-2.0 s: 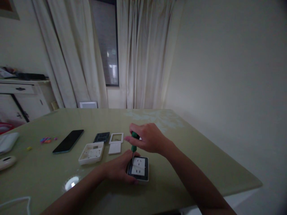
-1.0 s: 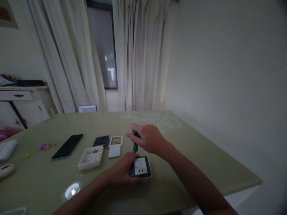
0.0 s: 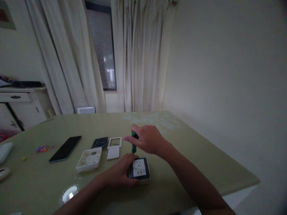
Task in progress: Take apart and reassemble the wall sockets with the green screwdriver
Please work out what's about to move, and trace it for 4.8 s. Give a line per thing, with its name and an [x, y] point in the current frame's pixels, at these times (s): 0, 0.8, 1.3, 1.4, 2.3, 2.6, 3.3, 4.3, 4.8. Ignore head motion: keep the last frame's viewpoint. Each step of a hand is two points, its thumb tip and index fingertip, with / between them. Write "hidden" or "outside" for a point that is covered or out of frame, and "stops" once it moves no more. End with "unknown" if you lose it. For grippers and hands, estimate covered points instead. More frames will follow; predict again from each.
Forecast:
green screwdriver: [134, 148] [135, 149] [133, 146] [135, 149] [134, 149] [132, 150] [130, 151] [128, 150] [138, 145]
right hand: [128, 138]/[132, 136] [131, 140]/[132, 140] [127, 144]/[130, 140] [130, 139]/[131, 138] [127, 141]/[125, 136] [125, 144]/[123, 137] [124, 145]/[123, 138] [124, 148]/[121, 138] [133, 137]/[128, 132]

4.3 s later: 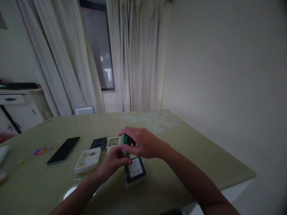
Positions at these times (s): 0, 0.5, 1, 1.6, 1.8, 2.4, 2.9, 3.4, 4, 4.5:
green screwdriver: [127, 150] [136, 144] [135, 146] [134, 149] [136, 148] [134, 150] [138, 147] [135, 149] [138, 149] [138, 147]
left hand: [133, 161]/[130, 156] [136, 183]/[140, 158] [129, 186]/[137, 160] stops
right hand: [122, 148]/[119, 138] [131, 136]/[126, 132] [129, 138]/[126, 135] [125, 143]/[126, 141] [125, 140]/[133, 137] [127, 146]/[127, 144] [131, 138]/[136, 137] [130, 144]/[128, 141] [133, 141]/[130, 139] [132, 137]/[135, 136]

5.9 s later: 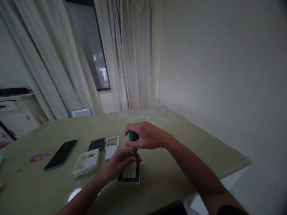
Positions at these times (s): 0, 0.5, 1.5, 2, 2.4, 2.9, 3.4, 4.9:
green screwdriver: [135, 148] [133, 149] [138, 149] [133, 149] [133, 149] [141, 133] [140, 150] [144, 152]
white socket module with dark rim: [130, 171] [130, 171] [130, 171] [130, 171] [130, 171] [128, 171] [129, 171] [140, 133]
left hand: [137, 157]/[139, 158] [139, 160]/[137, 158] [139, 159]/[139, 162] [140, 162]/[136, 162] [139, 162]/[135, 159] [128, 190]/[136, 163] [129, 189]/[133, 164] unknown
right hand: [127, 145]/[126, 138] [128, 149]/[129, 142] [125, 147]/[129, 140] [124, 149]/[126, 139] [124, 147]/[124, 138] [135, 135]/[141, 127] [144, 155]/[143, 148] [135, 143]/[139, 124]

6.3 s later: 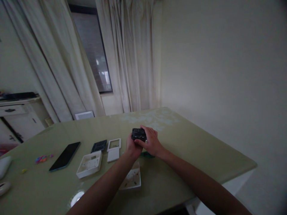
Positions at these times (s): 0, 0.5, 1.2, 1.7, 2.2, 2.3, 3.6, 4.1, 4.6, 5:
green screwdriver: [145, 154] [145, 154] [145, 154] [145, 154] [145, 154] [145, 154] [163, 124] [155, 129] [143, 130] [143, 129]
white socket module with dark rim: [139, 135] [139, 135] [158, 120] [162, 121] [159, 131] [158, 132] [158, 133] [151, 134] [138, 135] [138, 134]
white socket back box: [131, 178] [131, 178] [131, 178] [131, 178] [131, 178] [131, 178] [146, 152] [142, 150] [130, 151] [128, 150]
white socket cover frame: [142, 138] [142, 138] [142, 138] [142, 138] [142, 138] [142, 138] [142, 138] [142, 138] [129, 139] [126, 140]
left hand: [136, 131]/[139, 128] [138, 130]/[140, 128] [147, 126]/[148, 127] [149, 130]/[147, 128] [136, 169]/[140, 152] [134, 176]/[139, 154] [145, 164]/[148, 142] [146, 161]/[146, 142] [136, 164]/[136, 143] [135, 162]/[135, 143]
right hand: [135, 140]/[139, 126] [135, 140]/[138, 127] [157, 120]/[156, 119] [164, 116]/[158, 120] [155, 128]/[155, 130] [155, 129]/[155, 130] [161, 127]/[161, 125] [152, 131]/[157, 133] [140, 133]/[146, 136] [140, 133]/[145, 135]

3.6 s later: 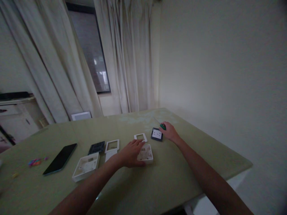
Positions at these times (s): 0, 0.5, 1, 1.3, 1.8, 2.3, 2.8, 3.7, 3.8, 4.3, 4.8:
green screwdriver: [161, 125] [153, 130] [142, 131] [141, 130] [142, 132] [152, 129] [151, 128] [147, 131] [147, 131] [136, 144] [140, 141]
white socket module with dark rim: [157, 134] [149, 135] [137, 136] stops
white socket back box: [144, 154] [141, 151] [129, 153] [128, 152] [128, 150] [125, 150] stops
white socket back box: [86, 167] [86, 167] [86, 167] [86, 167] [86, 167] [87, 167] [101, 182] [133, 180] stops
dark switch module: [97, 148] [97, 148] [97, 148] [97, 148] [97, 148] [97, 148] [97, 148] [98, 148] [97, 148] [130, 167] [131, 151]
white socket cover frame: [140, 138] [140, 138] [127, 140] [124, 141] stops
left hand: [144, 166]/[146, 143] [144, 162]/[144, 143] [135, 165]/[134, 144] [133, 164]/[133, 144] [133, 162]/[134, 140] [99, 164]/[99, 143] [98, 199]/[108, 170] [102, 152]/[99, 143] [102, 151]/[98, 144] [131, 183]/[138, 151] [134, 168]/[130, 139]
right hand: [159, 128]/[159, 126] [150, 132]/[155, 134] [139, 134]/[144, 137] [138, 134]/[144, 136] [140, 135]/[143, 139] [146, 129]/[148, 129] [147, 124]/[147, 125] [146, 129]/[144, 131] [145, 129]/[144, 132] [134, 148]/[134, 150] [134, 145]/[139, 147]

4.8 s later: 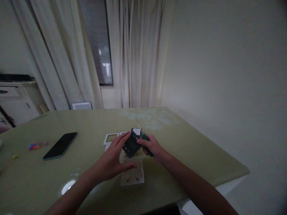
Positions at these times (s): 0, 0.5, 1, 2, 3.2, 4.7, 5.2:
green screwdriver: [144, 137] [141, 140] [146, 135] [140, 144] [140, 145] [144, 134] [147, 139]
white socket back box: [133, 173] [133, 173] [133, 173] [136, 175] [138, 175] [135, 179] [135, 179]
dark switch module: [132, 145] [131, 153] [132, 168] [135, 170] [138, 172] [135, 171] [135, 171]
left hand: [134, 162]/[132, 133] [131, 163]/[134, 137] [129, 181]/[141, 154] [138, 183]/[144, 160] [142, 186]/[147, 164] [111, 139]/[110, 140] [112, 141]/[115, 141]
right hand: [136, 140]/[140, 142] [135, 145]/[137, 147] [140, 135]/[142, 144] [135, 148]/[140, 152] [133, 151]/[140, 154] [138, 138]/[142, 143] [140, 145]/[145, 147]

